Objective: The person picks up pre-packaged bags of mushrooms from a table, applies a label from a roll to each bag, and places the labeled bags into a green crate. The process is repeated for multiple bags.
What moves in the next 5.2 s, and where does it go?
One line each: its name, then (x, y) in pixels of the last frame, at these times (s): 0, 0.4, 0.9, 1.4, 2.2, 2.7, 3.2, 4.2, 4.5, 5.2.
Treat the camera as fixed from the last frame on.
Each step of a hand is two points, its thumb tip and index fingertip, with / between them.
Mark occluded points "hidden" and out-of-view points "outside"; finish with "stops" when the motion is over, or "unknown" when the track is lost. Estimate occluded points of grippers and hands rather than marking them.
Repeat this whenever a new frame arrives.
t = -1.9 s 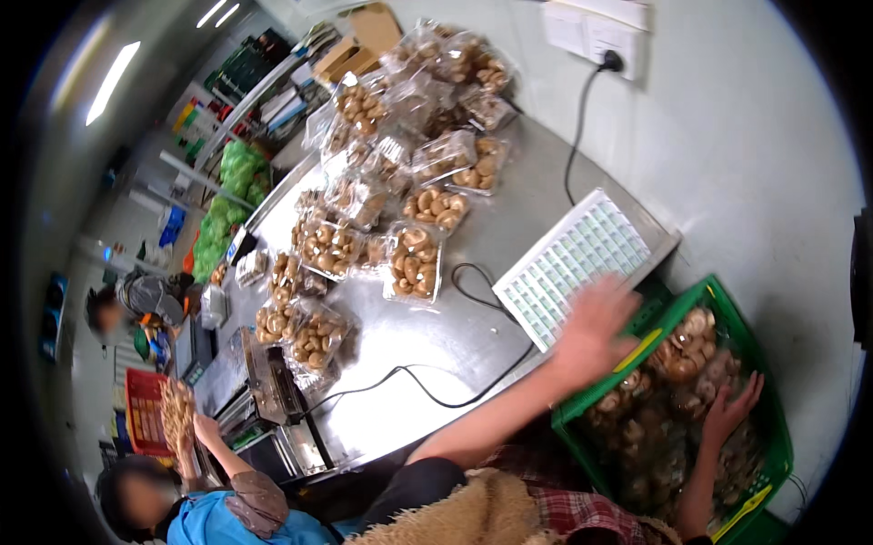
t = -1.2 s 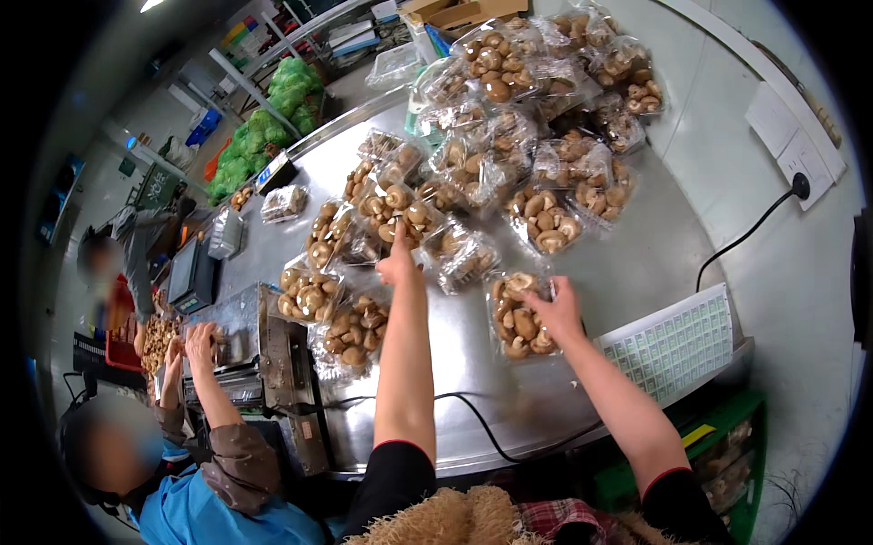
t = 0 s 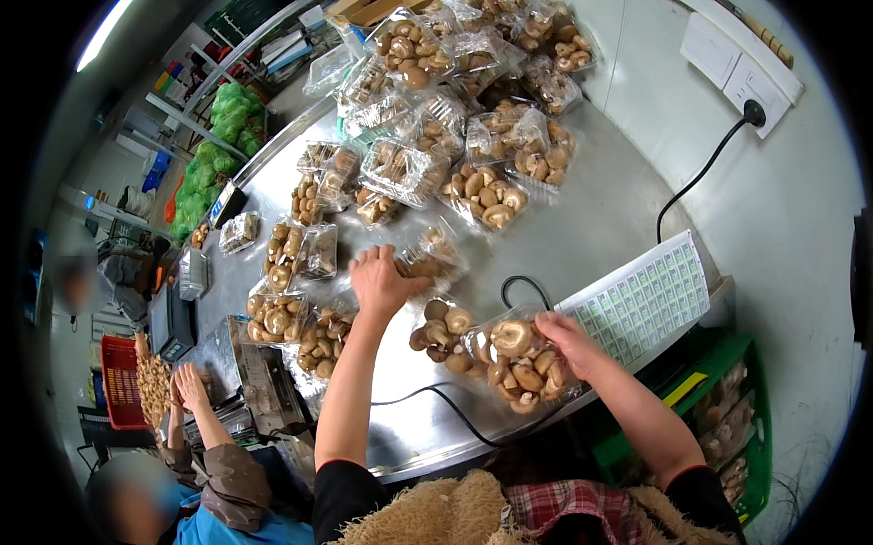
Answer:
wrapped mushroom tray: (525, 362) (472, 351) (515, 359) (615, 422) (728, 507) (743, 524) (740, 515) hidden hidden hidden
wrapped mushroom tray: (443, 334) (427, 335) (488, 329) (617, 356) (736, 479) (742, 485) (738, 488) hidden hidden hidden
wrapped mushroom tray: (427, 255) (386, 254) (388, 297) (473, 357) (730, 457) (735, 456) (732, 452) hidden hidden hidden
wrapped mushroom tray: (484, 196) (484, 196) (484, 196) (484, 196) (484, 196) (484, 196) (484, 196) (484, 196) (484, 196) (461, 274)
left hand: (419, 276)/(387, 245) (382, 253)/(362, 258) (377, 294)/(358, 294) (431, 365)/(431, 346) (726, 448)/(723, 440) (707, 510)/(732, 488) (699, 507)/(726, 483) (677, 401)/(680, 364) (495, 245)/(467, 226) (267, 327)/(261, 340)
right hand: (537, 315)/(533, 332) (458, 306)/(469, 312) (545, 319)/(542, 342) (653, 377)/(621, 380) (745, 505)/(735, 496) (760, 519)/(751, 511) (744, 500)/(764, 501) (750, 468)/(770, 450) (612, 406)/(622, 375) (482, 290)/(506, 251)

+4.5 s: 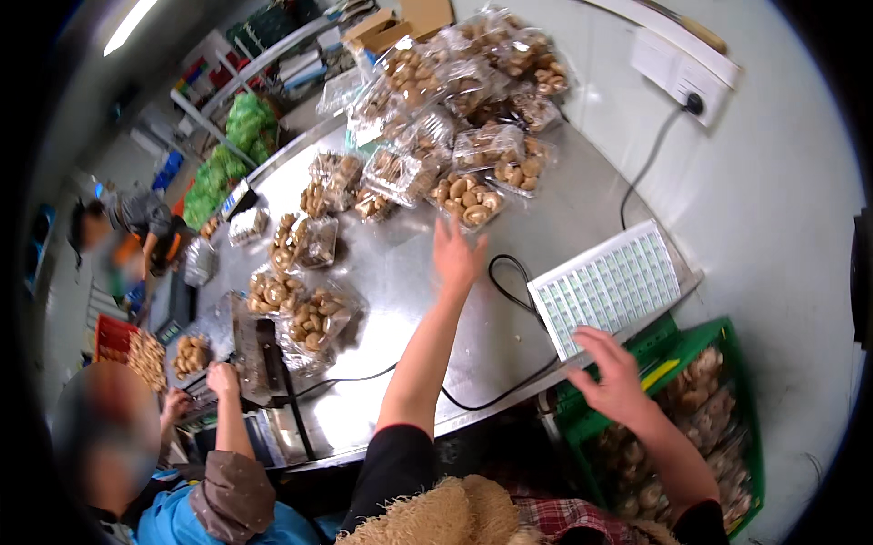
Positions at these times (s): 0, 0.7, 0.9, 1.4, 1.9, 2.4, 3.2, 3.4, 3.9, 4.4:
wrapped mushroom tray: (467, 199) (443, 266) (450, 260) (442, 293) (422, 286) (653, 353) (657, 521) (655, 521) (655, 514) (645, 513)
wrapped mushroom tray: (274, 290) (270, 295) (292, 282) (298, 289) (334, 330) (481, 309) (622, 432) (625, 430) (641, 434) (641, 433)
wrapped mushroom tray: (316, 319) (316, 319) (316, 319) (316, 319) (379, 313) (595, 346) (652, 491) (652, 485) (661, 486) (659, 484)
left hand: (476, 240)/(452, 223) (267, 299)/(260, 313) (296, 291)/(297, 299) (304, 308)/(299, 312) (331, 339)/(321, 349) (454, 333)/(455, 320) (606, 438)/(603, 427) (613, 435)/(612, 420) (639, 464)/(665, 428) (645, 508)/(681, 465)
right hand: (574, 373)/(582, 341) (461, 277)/(485, 246) (469, 270)/(485, 227) (449, 300)/(473, 292) (417, 291)/(439, 272) (657, 384)/(678, 345) (646, 537)/(659, 522) (643, 539)/(656, 522) (647, 526)/(679, 517) (655, 515)/(673, 512)

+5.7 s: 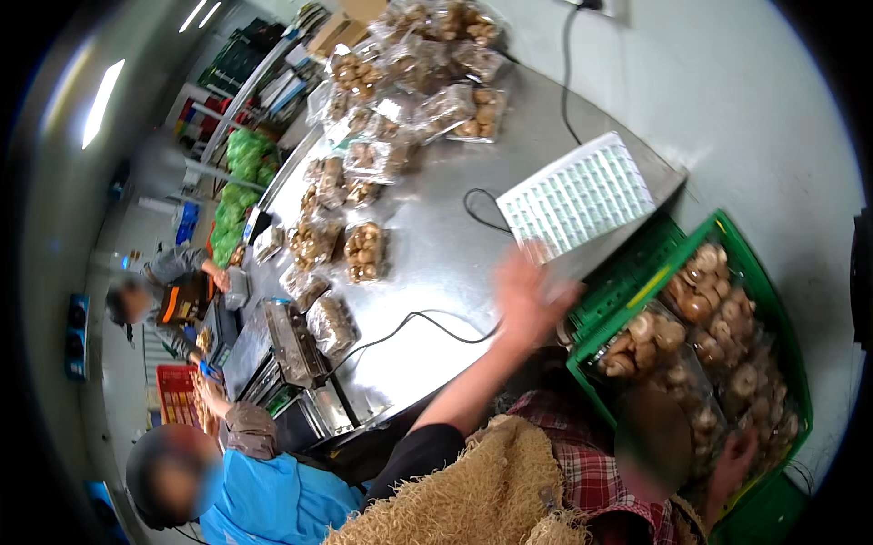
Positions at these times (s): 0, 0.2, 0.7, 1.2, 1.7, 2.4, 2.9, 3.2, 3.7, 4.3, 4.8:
sheet of green labels: (576, 199) (576, 199) (576, 199) (576, 199) (576, 199) (576, 199) (576, 199) (576, 199) (583, 198) (602, 350) (641, 411)
wrapped mushroom tray: (364, 252) (356, 254) (385, 275) (462, 269) (754, 482) (750, 520) (739, 495) (733, 494) hidden hidden hidden
wrapped mushroom tray: (330, 324) (330, 324) (328, 331) (399, 292) (701, 380) (725, 473) (706, 456) (710, 485) stops
left hand: (567, 297)/(549, 265) (386, 266)/(343, 258) (352, 330)/(315, 335) (368, 311)/(397, 283) (672, 381)/(686, 349) (682, 513)/(717, 498) (664, 489)/(698, 483) (698, 402)/(710, 379) (538, 219)/(525, 200) (496, 308)/(464, 268) (536, 321)/(534, 314)
right hand: (732, 436)/(748, 426) (699, 341)/(707, 314) (404, 282)/(430, 257) (458, 287)/(487, 259) (722, 488)/(749, 478) (736, 513)/(748, 510) (711, 482)/(742, 482) (712, 489)/(743, 492) (744, 444)/(778, 433) (697, 363)/(711, 338) (759, 384)/(757, 381)

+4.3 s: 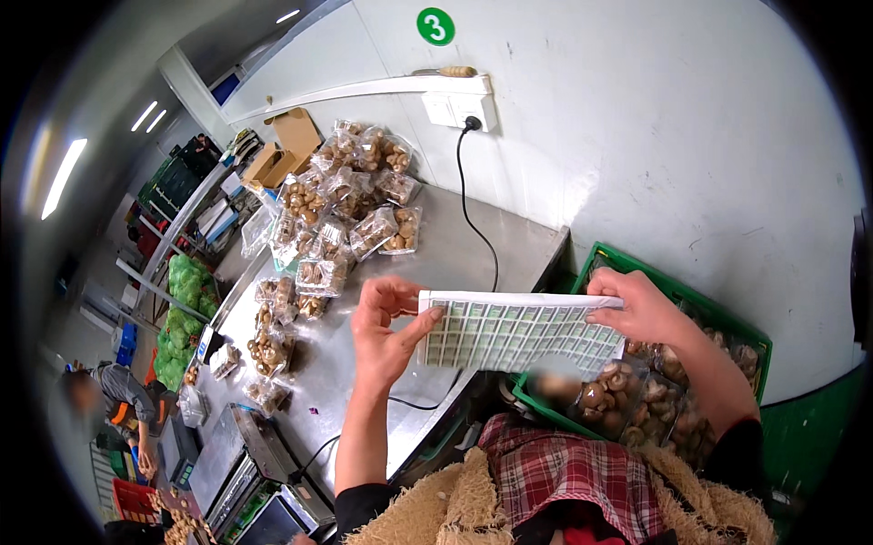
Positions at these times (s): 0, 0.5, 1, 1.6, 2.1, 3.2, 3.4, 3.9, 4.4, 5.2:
sheet of green labels: (521, 334) (572, 363) (578, 369) (569, 386) (570, 387) (559, 400) (556, 408) (534, 412) (484, 409) (497, 399)
left hand: (442, 313)/(418, 289) (468, 315)/(467, 317) (461, 318)/(461, 328) (463, 351)/(457, 350) (461, 352)/(454, 353) (479, 350)/(478, 352) (475, 361)/(475, 366) (459, 376)/(461, 383) (405, 378)/(405, 385) (413, 364)/(412, 367)
right hand: (594, 319)/(596, 300) (653, 310)/(652, 311) (670, 334)/(667, 347) (661, 354)/(664, 361) (654, 359)/(658, 363) (621, 369)/(624, 360) (620, 379)/(624, 367) (594, 389)/(594, 379) (585, 344)/(589, 344) (632, 371)/(642, 353)

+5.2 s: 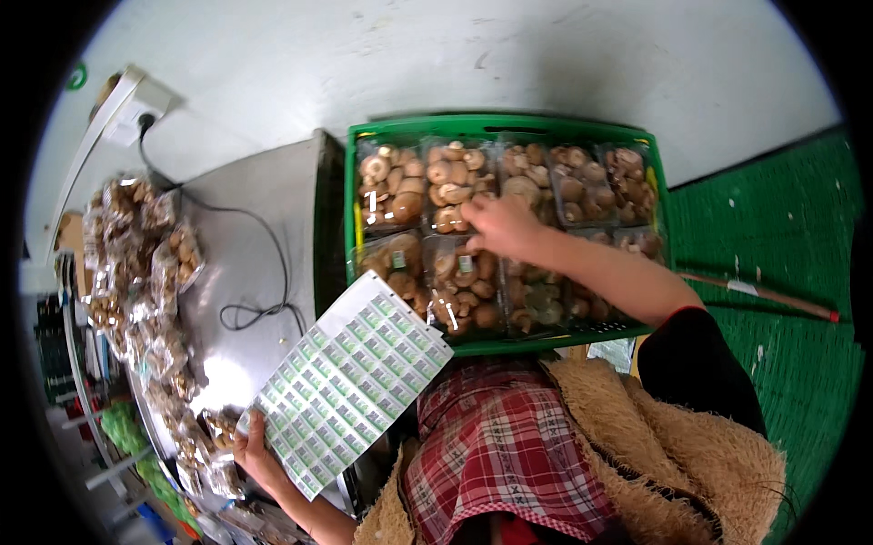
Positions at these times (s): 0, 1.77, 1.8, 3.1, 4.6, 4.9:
sheet of green labels: (344, 384) (487, 350) (485, 350) (491, 344) (483, 342) (475, 335)
left hand: (250, 414)/(254, 415) (446, 313)/(433, 321) (446, 313)/(433, 319) (421, 315)/(412, 319) (421, 312)/(416, 314) (396, 308)/(396, 312)
right hand: (479, 247)/(480, 220) (532, 297)/(529, 272) (530, 299)/(527, 275) (627, 162)/(622, 152) (462, 297)/(450, 276) (459, 262)/(458, 258)

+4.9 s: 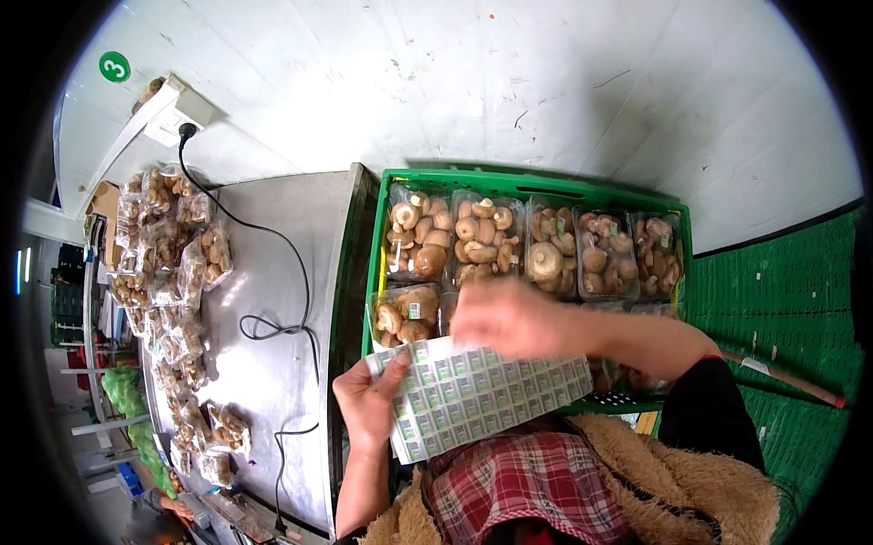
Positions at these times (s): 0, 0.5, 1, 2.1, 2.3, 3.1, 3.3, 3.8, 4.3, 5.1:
sheet of green labels: (477, 392) (390, 361) (305, 317) hidden hidden hidden hidden hidden hidden hidden
left hand: (404, 359)/(404, 362) (301, 367)/(307, 369) (267, 372)/(262, 379) (486, 175)/(478, 174) (547, 143)/(538, 143) (714, 281)/(701, 269) (712, 366)/(705, 347) (688, 507)/(691, 483) outside/(682, 531) unknown
right hand: (471, 326)/(470, 323) (456, 213)/(467, 197) (501, 195)/(500, 176) (674, 395)/(660, 413) (654, 433)/(634, 444) (474, 428)/(452, 408) (418, 452)/(404, 427) (389, 523)/(384, 499) outside unknown

